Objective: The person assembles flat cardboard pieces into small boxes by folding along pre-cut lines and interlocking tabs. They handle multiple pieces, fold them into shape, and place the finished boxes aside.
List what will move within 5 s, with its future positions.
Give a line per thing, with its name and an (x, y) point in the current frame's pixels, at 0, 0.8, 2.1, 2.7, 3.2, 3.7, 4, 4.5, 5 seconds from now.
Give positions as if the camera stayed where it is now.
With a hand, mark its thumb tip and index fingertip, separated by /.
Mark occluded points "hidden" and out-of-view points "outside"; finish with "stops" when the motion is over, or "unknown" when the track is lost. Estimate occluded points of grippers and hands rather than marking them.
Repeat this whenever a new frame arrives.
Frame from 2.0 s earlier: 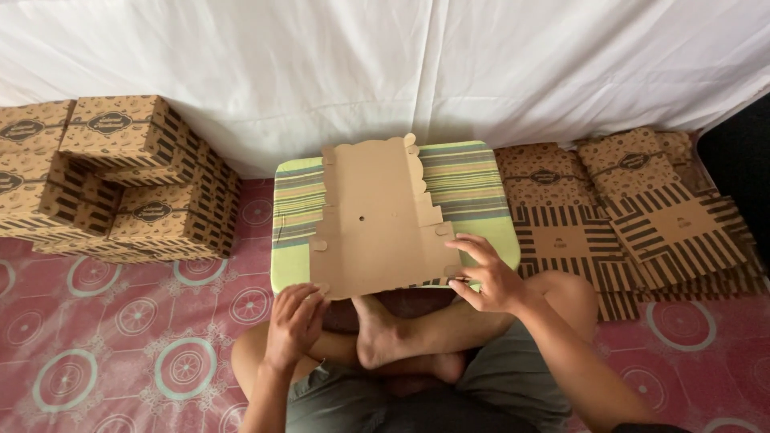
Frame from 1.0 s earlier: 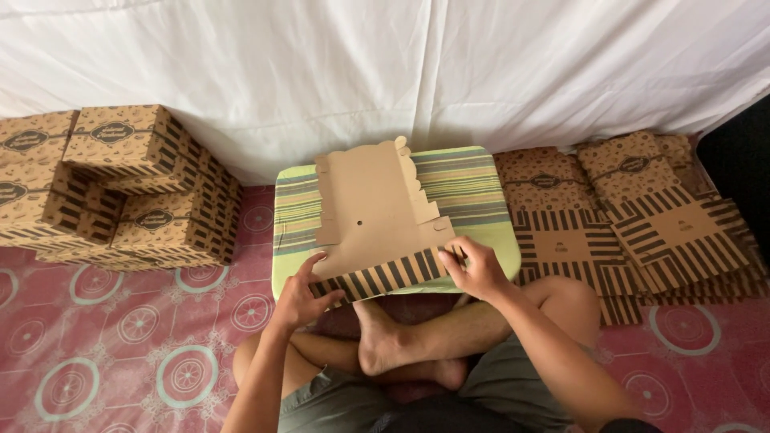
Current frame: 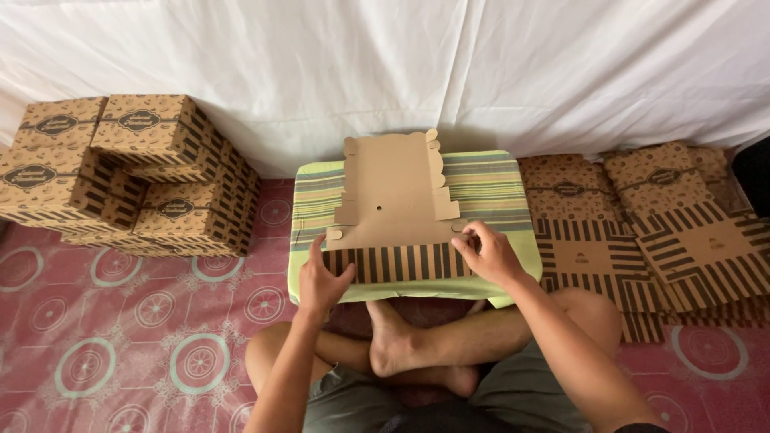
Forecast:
left hand: (354, 270)/(325, 234) (442, 297)/(426, 253) (434, 288)/(413, 250) (328, 266)/(315, 255) (332, 268)/(333, 253) (333, 265)/(338, 248) (336, 267)/(342, 250) (335, 266)/(337, 248) (336, 260)/(335, 245)
right hand: (454, 240)/(465, 234) (450, 240)/(455, 235) (453, 239)/(456, 234) (452, 238)/(455, 234) (310, 292)/(314, 241) (420, 280)/(443, 241) (402, 277)/(444, 238) (333, 298)/(348, 248) (432, 304)/(466, 240)

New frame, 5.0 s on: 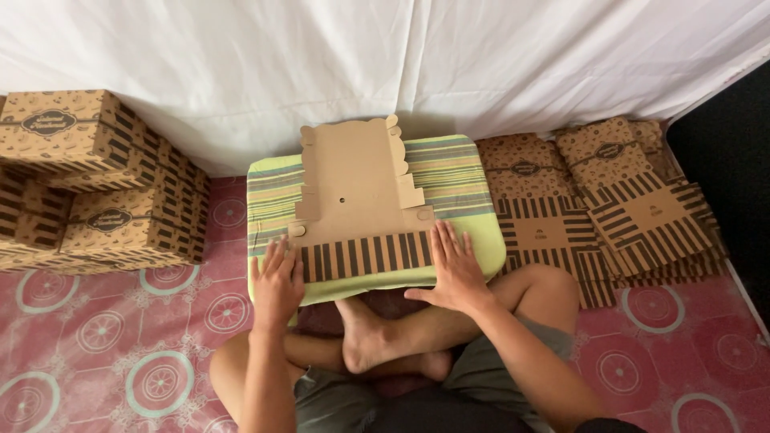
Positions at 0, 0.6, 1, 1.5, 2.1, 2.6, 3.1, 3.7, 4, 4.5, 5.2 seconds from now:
left hand: (300, 261)/(297, 246) (434, 280)/(414, 238) (321, 276)/(287, 253) (461, 286)/(438, 231) (323, 301)/(299, 252) (306, 286)/(292, 252) (302, 293)/(291, 252) (309, 291)/(291, 252) (305, 302)/(291, 252) (449, 310)/(413, 234) (313, 281)/(280, 261)
right hand: (403, 297)/(431, 230) (423, 295)/(431, 230) (419, 289)/(430, 227) (432, 280)/(430, 230) (372, 293)/(408, 219) (295, 285)/(313, 230) (407, 259)/(440, 219) (288, 268)/(310, 218) (384, 246)/(413, 207) (425, 240)/(442, 206) (426, 237)/(438, 211)

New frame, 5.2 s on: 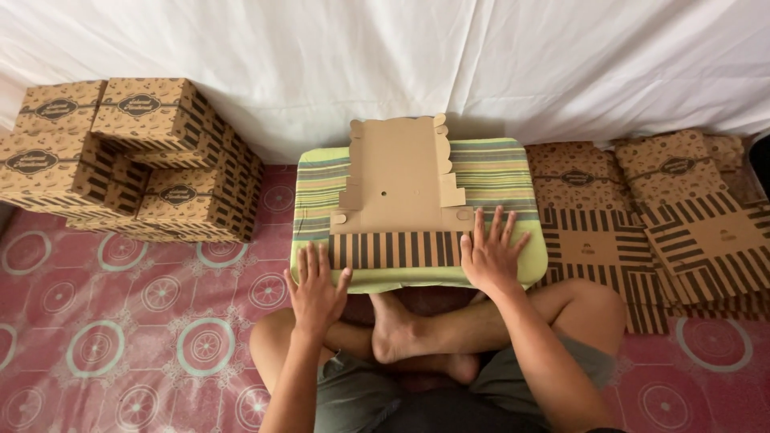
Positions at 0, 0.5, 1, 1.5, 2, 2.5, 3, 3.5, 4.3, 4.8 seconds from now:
left hand: (352, 268)/(323, 246) (488, 285)/(465, 233) (376, 295)/(335, 237) (346, 281)/(333, 239) (347, 291)/(332, 240) (345, 286)/(332, 239) (339, 280)/(333, 239) (495, 307)/(473, 237) (373, 294)/(333, 240) (350, 293)/(332, 241)
right hand: (465, 238)/(480, 212) (466, 241)/(480, 210) (465, 237)/(481, 212) (326, 292)/(345, 237) (442, 271)/(476, 235) (365, 290)/(386, 232) (404, 288)/(427, 238) (464, 277)/(464, 234) (376, 283)/(408, 226) (370, 290)/(391, 240)

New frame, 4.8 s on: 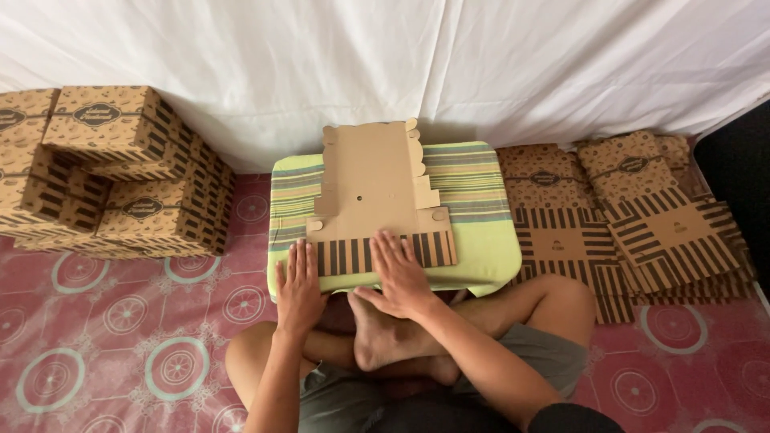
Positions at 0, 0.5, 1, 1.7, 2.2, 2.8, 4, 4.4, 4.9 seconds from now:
flat brown cardboard box blank with black stripes: (375, 200) (377, 200) (377, 203) (382, 214) (381, 226) (392, 222) stops
left hand: (329, 299)/(310, 247) (331, 297)/(308, 246) (317, 274)/(294, 259) (337, 295)/(334, 272) (337, 300)/(336, 288) (335, 241)/(320, 232) (353, 298)/(325, 251) (368, 285)/(359, 276) (369, 278)/(355, 276)
right hand: (351, 293)/(371, 242) (425, 279)/(454, 236) (450, 265)/(473, 230) (456, 277)/(447, 254) (466, 266)/(463, 257) (396, 246)/(398, 212) (401, 239)/(420, 194) (397, 242)/(417, 198) (394, 242)/(412, 198)

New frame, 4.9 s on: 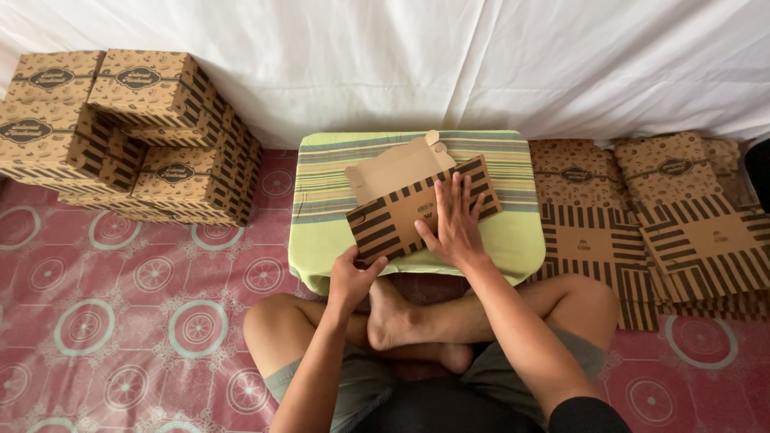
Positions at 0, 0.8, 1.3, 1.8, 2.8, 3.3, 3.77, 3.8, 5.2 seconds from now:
flat brown cardboard box blank with black stripes: (415, 200) (418, 206) (421, 211) (420, 208) (428, 191) (428, 191) (428, 191) (429, 191) (421, 188)
left hand: (388, 258)/(374, 255) (384, 197)/(409, 198) (421, 204)/(414, 210) (420, 258)/(413, 217) (391, 223)/(389, 195) (385, 220)/(388, 197) (387, 220)/(389, 197) (387, 220)/(389, 197) (368, 195)/(358, 173)
right hand: (415, 224)/(438, 181) (415, 227)/(437, 181) (415, 226)/(430, 187) (419, 213)/(425, 186) (425, 189)/(441, 163) (398, 215)/(415, 182) (469, 181)/(500, 158) (463, 182)/(493, 156) (473, 204)/(483, 178)

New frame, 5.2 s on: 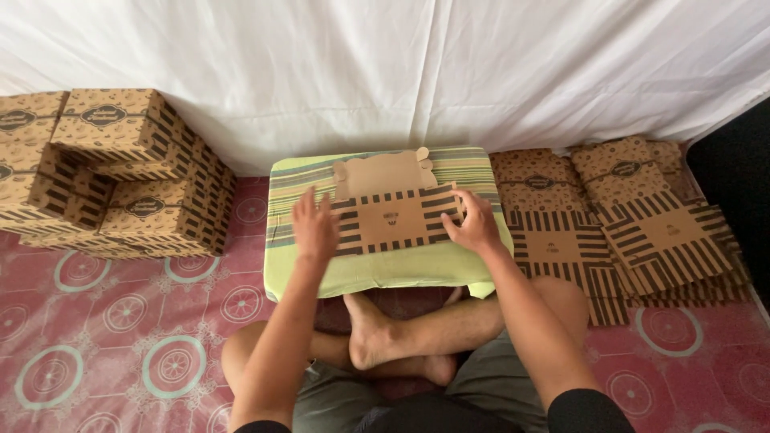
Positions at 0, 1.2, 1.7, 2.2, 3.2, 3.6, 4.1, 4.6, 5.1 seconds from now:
left hand: (339, 215)/(328, 194) (425, 214)/(409, 185) (412, 221)/(402, 199) (328, 236)/(321, 214) unknown
right hand: (440, 216)/(447, 191) (456, 202)/(453, 188) (451, 206)/(453, 189) (450, 205)/(456, 191) (399, 222)/(409, 194) (455, 204)/(482, 186) (339, 237)/(346, 205) (439, 212)/(445, 189) (441, 214)/(444, 188)

